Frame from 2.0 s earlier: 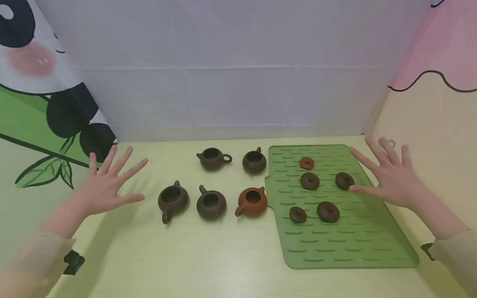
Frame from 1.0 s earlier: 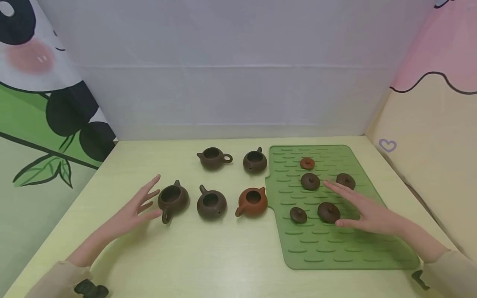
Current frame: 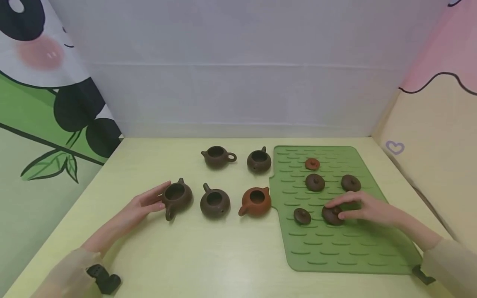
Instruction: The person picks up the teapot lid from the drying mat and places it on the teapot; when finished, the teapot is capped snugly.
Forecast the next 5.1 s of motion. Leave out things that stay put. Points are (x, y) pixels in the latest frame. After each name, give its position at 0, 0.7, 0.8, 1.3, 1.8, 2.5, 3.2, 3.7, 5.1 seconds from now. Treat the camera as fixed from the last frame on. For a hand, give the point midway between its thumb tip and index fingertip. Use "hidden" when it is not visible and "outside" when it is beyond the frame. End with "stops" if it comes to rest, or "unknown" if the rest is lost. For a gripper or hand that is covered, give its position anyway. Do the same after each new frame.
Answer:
large dark brown teapot lid: (333, 214) (320, 185) (313, 178) (264, 154) (223, 146) (189, 160) (175, 183) (175, 190) (175, 193)
right hand: (325, 211) (310, 182) (304, 175) (259, 152) (219, 144) (186, 157) (172, 178) (169, 184) (168, 187)

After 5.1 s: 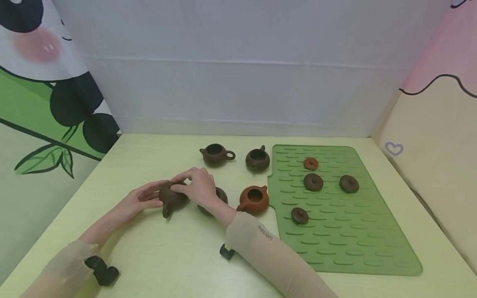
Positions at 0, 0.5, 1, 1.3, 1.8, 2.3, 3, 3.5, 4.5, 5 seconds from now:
left hand: (159, 190) (160, 191) (159, 191) (160, 190) (152, 172) (183, 183) (198, 198) stops
right hand: (165, 184) (170, 174) (202, 152) (235, 137) (290, 124) (314, 127) (305, 160) (296, 185) (293, 213) (292, 209)

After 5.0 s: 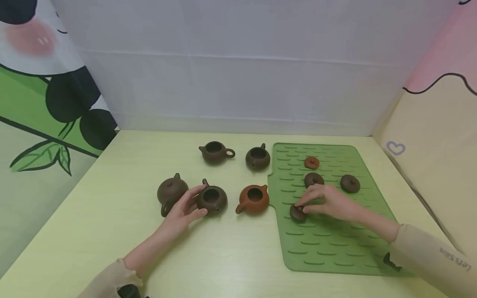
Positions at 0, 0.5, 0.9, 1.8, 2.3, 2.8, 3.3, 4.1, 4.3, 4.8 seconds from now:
small dark brown teapot lid: (298, 213) (288, 190) (265, 183) (216, 191) (211, 195) stops
right hand: (292, 209) (283, 189) (260, 180) (211, 188) (205, 191) (205, 192) (206, 193) (231, 171) (244, 159) (278, 139)

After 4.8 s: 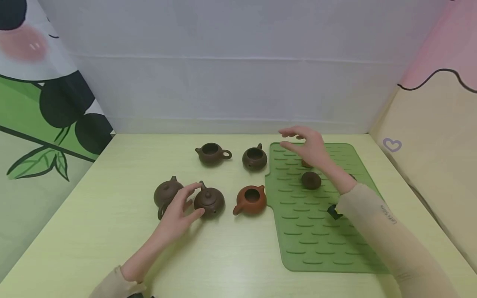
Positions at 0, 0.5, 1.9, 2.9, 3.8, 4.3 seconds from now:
left hand: (197, 197) (222, 187) (244, 195) (230, 208) (232, 201) (232, 201)
right hand: (273, 139) (293, 138) (302, 157) (302, 160) (302, 159) (301, 152)

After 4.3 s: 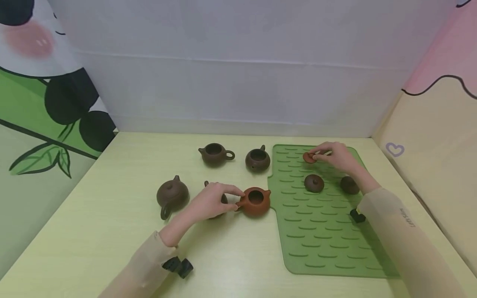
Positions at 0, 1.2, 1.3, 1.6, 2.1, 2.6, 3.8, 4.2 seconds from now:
red clay teapot lid: (310, 157) (283, 160) (281, 163) (275, 170) (263, 184) (258, 193) (257, 197) (256, 196)
left hand: (235, 202) (236, 199) (236, 200) (236, 200) (236, 199) (236, 200) (217, 158) (211, 137)
right hand: (304, 155) (279, 159) (278, 162) (270, 168) (258, 183) (253, 191) (252, 195) (252, 195)

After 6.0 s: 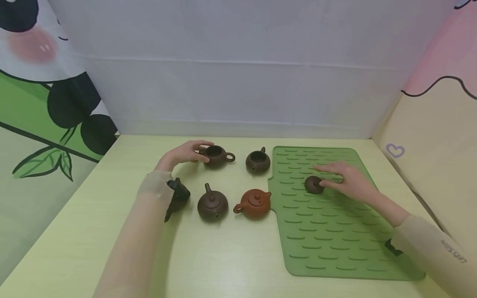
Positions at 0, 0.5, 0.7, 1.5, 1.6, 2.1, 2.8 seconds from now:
medium dark brown teapot lid: (314, 185) (313, 184) (313, 185) (304, 168) (300, 163) (277, 146) (233, 134)
right hand: (310, 176) (309, 183) (309, 182) (299, 165) (296, 161) (271, 143) (227, 130)

